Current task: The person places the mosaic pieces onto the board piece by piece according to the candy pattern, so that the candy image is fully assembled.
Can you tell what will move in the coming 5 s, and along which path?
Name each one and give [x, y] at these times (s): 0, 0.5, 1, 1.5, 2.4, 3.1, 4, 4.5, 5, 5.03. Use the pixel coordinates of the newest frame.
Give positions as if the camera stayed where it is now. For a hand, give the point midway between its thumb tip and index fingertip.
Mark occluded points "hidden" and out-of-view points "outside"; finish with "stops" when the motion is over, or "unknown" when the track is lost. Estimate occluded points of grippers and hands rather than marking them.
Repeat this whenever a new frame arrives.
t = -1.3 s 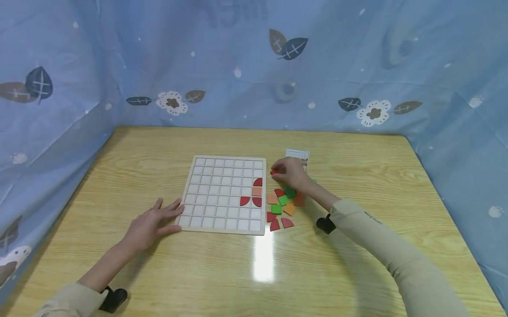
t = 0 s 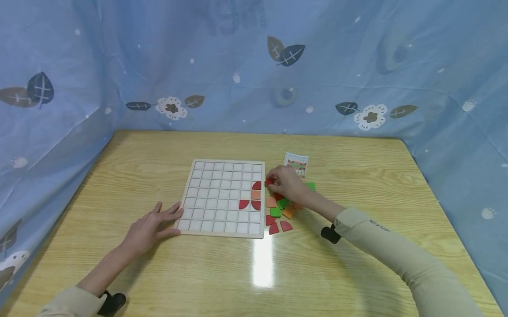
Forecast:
red quarter-circle tile: [269, 182] [251, 182] [243, 185] stops
right hand: [268, 184] [250, 184] [244, 187] [243, 186] [244, 185] [243, 186] [246, 185] [269, 173] [318, 188] [319, 188]

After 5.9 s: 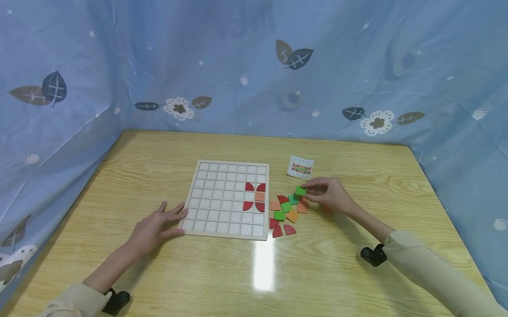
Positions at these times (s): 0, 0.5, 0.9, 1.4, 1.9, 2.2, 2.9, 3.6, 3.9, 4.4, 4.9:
bright green square tile: [300, 191] [264, 192] [254, 196] [250, 197] stops
teal green square tile: [294, 199] [294, 199] [294, 199] [294, 199] [294, 199] [294, 199] [293, 198] [292, 195] [283, 195] [258, 196] [243, 196]
right hand: [305, 194] [268, 194] [256, 197] [252, 197] [252, 197] [252, 198] [289, 197] [293, 198] [285, 198] [259, 200] [243, 198]

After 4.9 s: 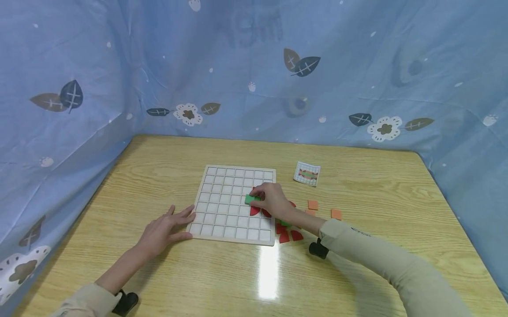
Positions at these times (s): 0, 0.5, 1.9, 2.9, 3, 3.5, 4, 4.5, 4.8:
bright green square tile: hidden hidden [293, 213] [295, 205] [290, 203] [263, 201] [245, 199] [237, 198] [235, 199]
right hand: [250, 202] [247, 202] [295, 212] [297, 208] [292, 206] [264, 203] [245, 200] [236, 200] [235, 200]

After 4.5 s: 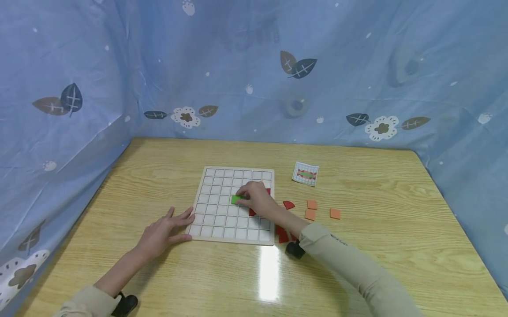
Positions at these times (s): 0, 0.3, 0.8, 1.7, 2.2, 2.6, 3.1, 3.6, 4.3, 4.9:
bright green square tile: [284, 222] [284, 222] [284, 222] [284, 222] [284, 220] [280, 214] [246, 201] [231, 201] [224, 200] [224, 200]
right hand: [235, 201] [234, 202] [235, 199] [290, 223] [290, 225] [285, 219] [250, 206] [234, 203] [227, 201] [239, 198]

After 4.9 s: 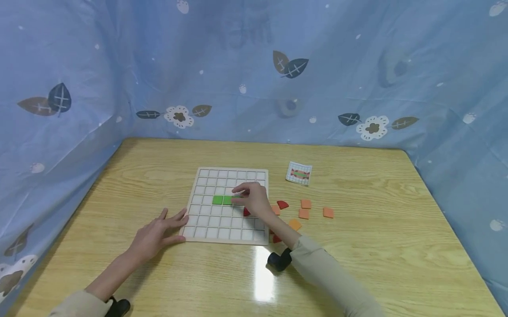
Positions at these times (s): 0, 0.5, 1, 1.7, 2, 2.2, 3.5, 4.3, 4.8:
orange square tile: [304, 214] [304, 214] [304, 214] [305, 213] [304, 214] [296, 212] [238, 211] stops
right hand: [233, 198] [279, 197] [310, 210] [305, 217] [304, 217] [297, 214] [237, 213] [240, 212] [287, 199]

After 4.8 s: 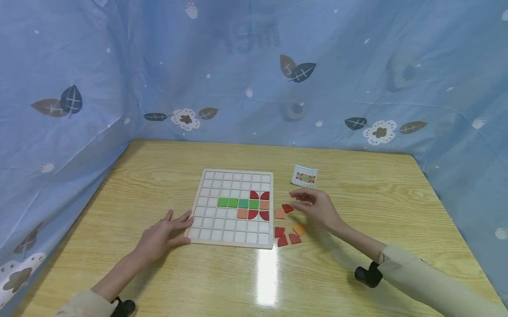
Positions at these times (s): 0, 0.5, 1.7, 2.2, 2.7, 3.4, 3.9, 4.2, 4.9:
orange square tile: hidden [334, 217] [269, 217] [240, 215] [232, 213] stops
orange square tile: [311, 207] [311, 207] [311, 207] [311, 207] [311, 207] [311, 207] [311, 207] [307, 205] [297, 201]
right hand: [292, 202] [333, 216] [272, 221] [241, 217] [231, 215] [232, 215] [261, 206] [295, 206] [299, 204]

